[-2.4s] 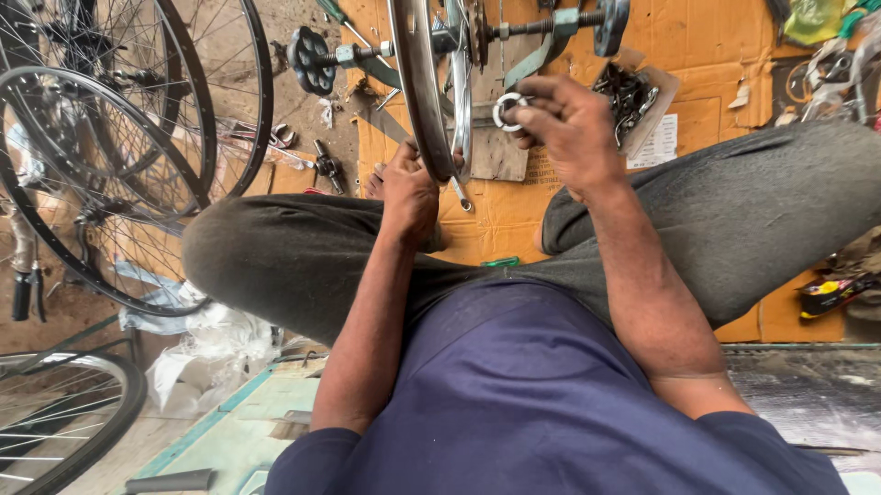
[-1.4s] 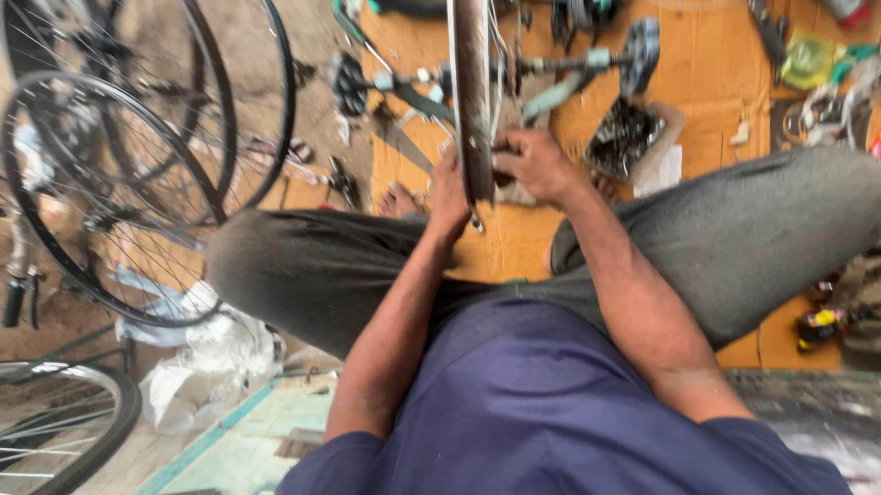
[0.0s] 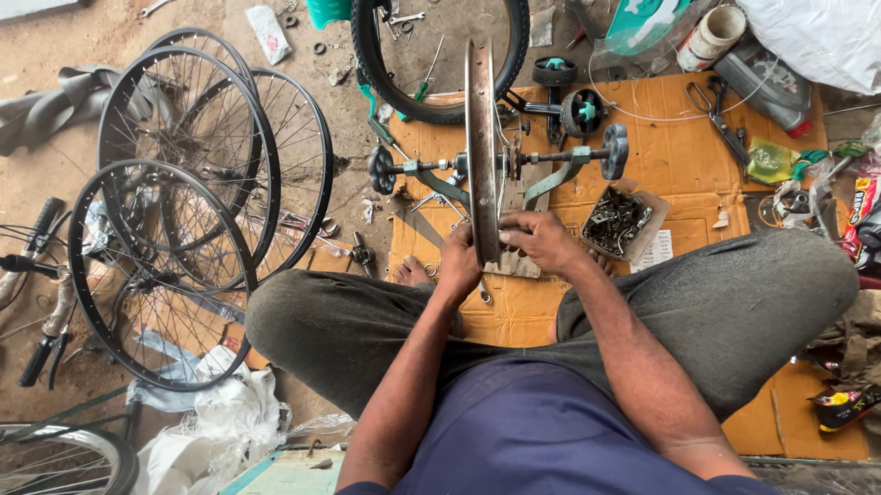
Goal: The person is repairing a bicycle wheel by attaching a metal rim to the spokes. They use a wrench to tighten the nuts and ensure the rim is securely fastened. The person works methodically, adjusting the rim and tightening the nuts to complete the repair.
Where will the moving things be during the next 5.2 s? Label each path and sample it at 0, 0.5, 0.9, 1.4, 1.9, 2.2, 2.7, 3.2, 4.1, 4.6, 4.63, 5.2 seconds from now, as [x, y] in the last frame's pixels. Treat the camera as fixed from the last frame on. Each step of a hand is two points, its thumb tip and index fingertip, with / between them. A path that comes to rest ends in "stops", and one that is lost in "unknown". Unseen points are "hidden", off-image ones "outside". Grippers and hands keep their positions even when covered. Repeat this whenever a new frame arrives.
round silver spoke wrench: [504, 234] [504, 227] [503, 231] [506, 220] [504, 223] [502, 228] [503, 231] [499, 258] stops
left hand: [496, 233]/[493, 230] [483, 225]/[486, 228] [482, 224]/[484, 226] [482, 224]/[483, 226] [480, 225]/[484, 225] [481, 224]/[493, 226] [488, 227]/[483, 225] [485, 232]/[494, 227] [494, 225]/[484, 219] [493, 232]/[489, 223] [496, 231]/[489, 222] [486, 240]/[492, 233]
right hand: [505, 238]/[500, 229] [491, 230]/[494, 227] [497, 232]/[492, 229] [494, 223]/[496, 216] [500, 226]/[496, 225] [497, 234]/[495, 234] [500, 230]/[496, 226] [490, 264]/[498, 248] [491, 258]/[498, 246] [480, 260]/[504, 260] stops

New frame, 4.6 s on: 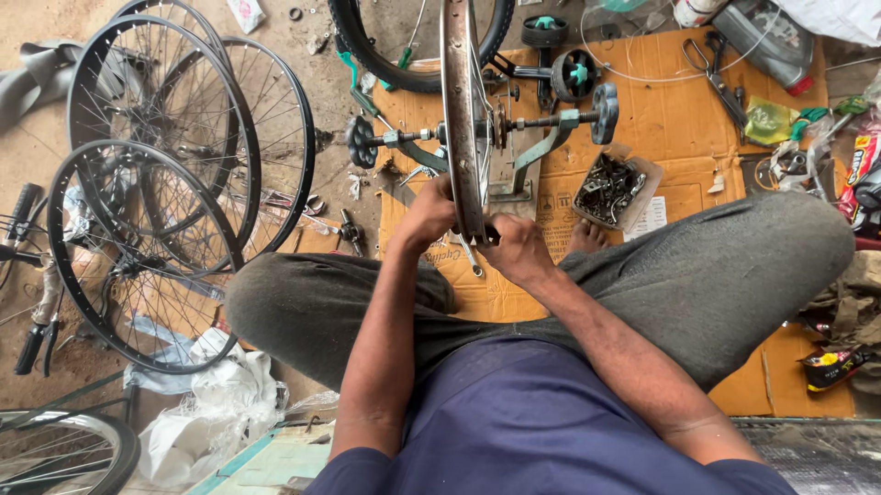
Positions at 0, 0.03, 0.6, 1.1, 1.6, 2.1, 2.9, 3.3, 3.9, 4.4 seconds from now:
small rusty silver spoked wheel: [465, 118] [464, 118] [471, 119] [471, 126] [463, 142] [456, 145] [457, 146] [459, 143] [459, 133] [455, 140]
left hand: [480, 208]/[476, 198] [483, 207]/[476, 198] [473, 217]/[479, 209] [488, 201]/[479, 201] [466, 214]/[470, 203] [472, 209]/[480, 205] [444, 191]/[459, 202] [450, 191]/[459, 187] [485, 198]/[473, 181] [484, 201]/[464, 195]
right hand: [468, 237]/[492, 237] [469, 237]/[492, 236] [472, 240]/[489, 232] [475, 237]/[484, 225] [476, 242]/[480, 235] [469, 256]/[470, 232] [468, 255]/[474, 235] [468, 251]/[470, 236] [478, 246]/[488, 238] [477, 231]/[479, 219]

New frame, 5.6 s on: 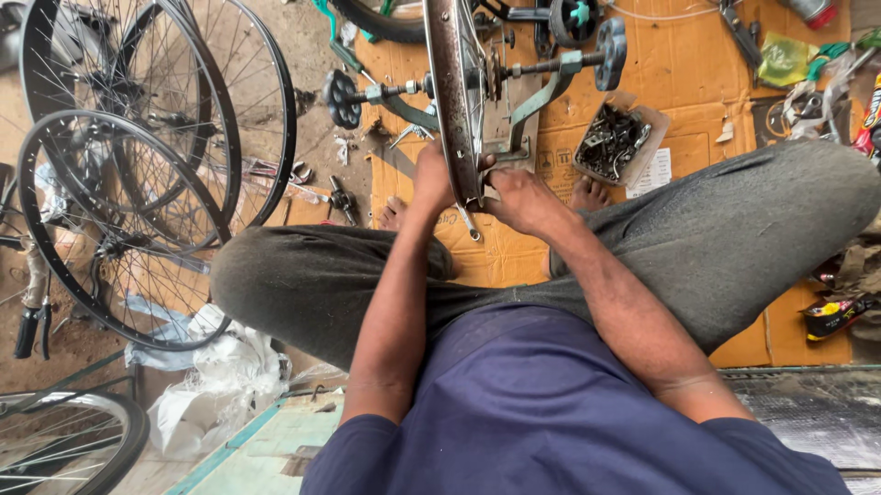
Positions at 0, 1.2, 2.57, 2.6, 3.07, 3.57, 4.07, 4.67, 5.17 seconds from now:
small rusty silver spoked wheel: [456, 91] [454, 73] [463, 78] [464, 79] [463, 75] [450, 87] [455, 98] stops
round silver spoke wrench: [486, 191] [485, 197] [491, 180] [491, 181] [491, 175] [526, 138] [501, 122] [495, 121] [494, 121]
left hand: [489, 161]/[468, 154] [478, 175]/[473, 166] [482, 170]/[464, 153] [483, 169]/[464, 154] [456, 148]/[456, 140] [443, 143]/[452, 140] [412, 99]/[407, 96] [419, 114]/[409, 99] [442, 179]/[443, 181]
right hand: [481, 203]/[493, 187] [481, 214]/[476, 190] [483, 195]/[482, 179] [482, 195]/[482, 177] [483, 183]/[481, 172] [526, 148]/[524, 116] [506, 116]/[502, 111] [495, 113]/[499, 108] [501, 115]/[505, 123]

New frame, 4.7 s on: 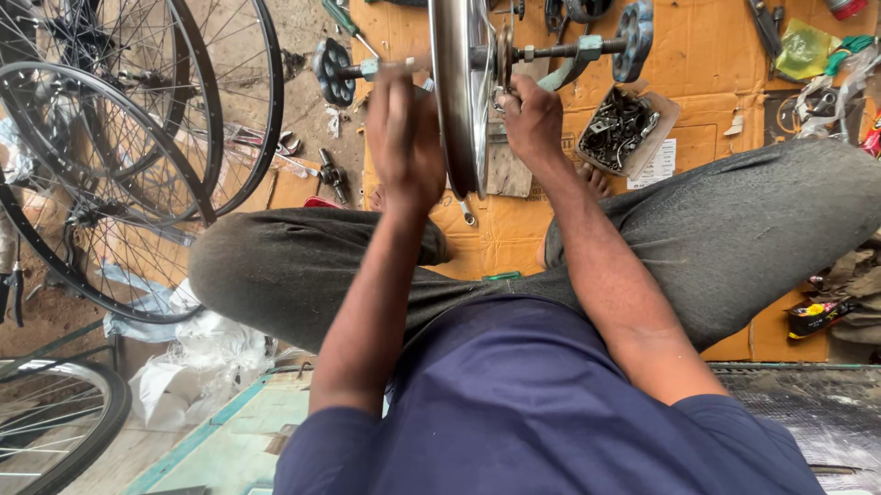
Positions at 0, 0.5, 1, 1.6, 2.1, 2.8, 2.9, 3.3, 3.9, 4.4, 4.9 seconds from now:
round silver spoke wrench: [504, 102] [503, 101] [506, 101] [506, 102] [508, 101] [508, 99] [509, 100] [510, 101] [499, 112] [478, 151] [511, 151]
left hand: [430, 93]/[420, 76] [447, 162]/[448, 164] [462, 186]/[463, 172] [477, 193]/[472, 179] [477, 192]/[472, 179] [473, 185]/[468, 178] [462, 175]/[451, 159] [476, 172]/[469, 167] [473, 189]/[468, 186] [459, 158]/[463, 157] [439, 159]/[478, 165]
right hand: [504, 93]/[509, 88] [510, 95]/[514, 105] [507, 95]/[517, 106] [506, 94]/[515, 105] [506, 95]/[513, 105] [510, 94]/[519, 105] [511, 95]/[520, 105] [510, 96]/[520, 107] [505, 109]/[504, 98] [482, 151]/[471, 143] [513, 146]/[503, 135]

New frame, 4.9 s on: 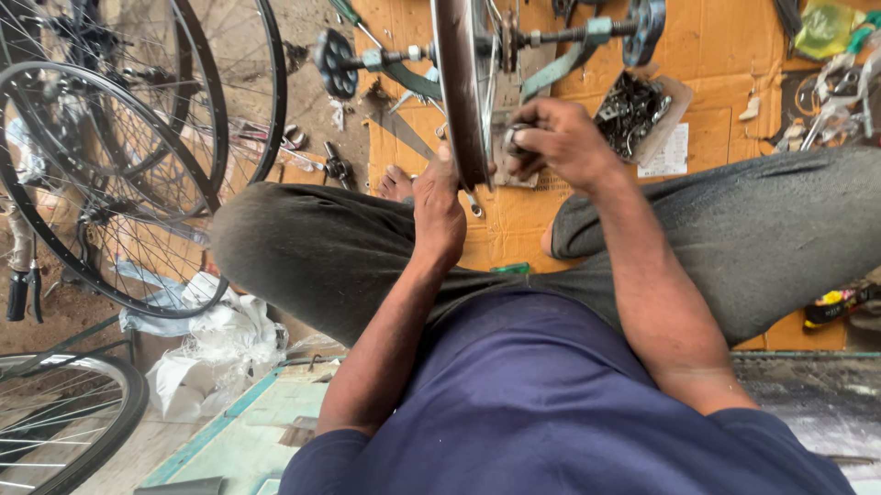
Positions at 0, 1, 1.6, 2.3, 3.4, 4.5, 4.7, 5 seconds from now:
small rusty silver spoked wheel: [465, 74] [445, 36] [447, 39] [453, 24] [449, 21] [441, 16] [440, 16] [448, 27]
round silver spoke wrench: [518, 140] [475, 42] [473, 35] [463, 18] hidden outside [470, 24] [471, 27]
left hand: [444, 150]/[484, 155] [424, 13]/outside outside outside outside [397, 28]/[403, 19] [379, 0]/outside outside
right hand: [520, 136]/[509, 124] [476, 54]/[477, 24] [479, 49]/[466, 18] [474, 14]/[446, 5] outside/[427, 3] outside [470, 22]/[465, 0] [468, 35]/[461, 10]

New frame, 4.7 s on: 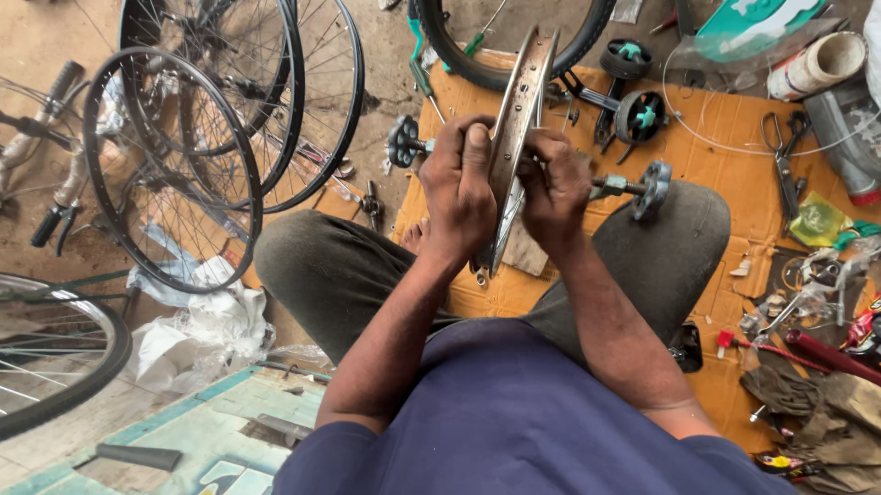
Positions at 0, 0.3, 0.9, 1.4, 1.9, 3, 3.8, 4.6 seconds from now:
round silver spoke wrench: [531, 158] [531, 158] hidden hidden [523, 142] [541, 166] [539, 131] hidden
left hand: [478, 131]/[489, 124] [480, 117]/[492, 109] [479, 113]/[487, 111] [511, 114]/[497, 110] [486, 95]/[496, 95] [502, 192]/[496, 153] [500, 183]/[495, 152] [503, 180]/[499, 142]
right hand: [532, 157]/[533, 142] [527, 163]/[528, 145] [532, 137]/[510, 139] [517, 161]/[539, 115] [524, 147]/[513, 128] [520, 151]/[535, 125] [534, 140]/[526, 129] [528, 139]/[514, 138]

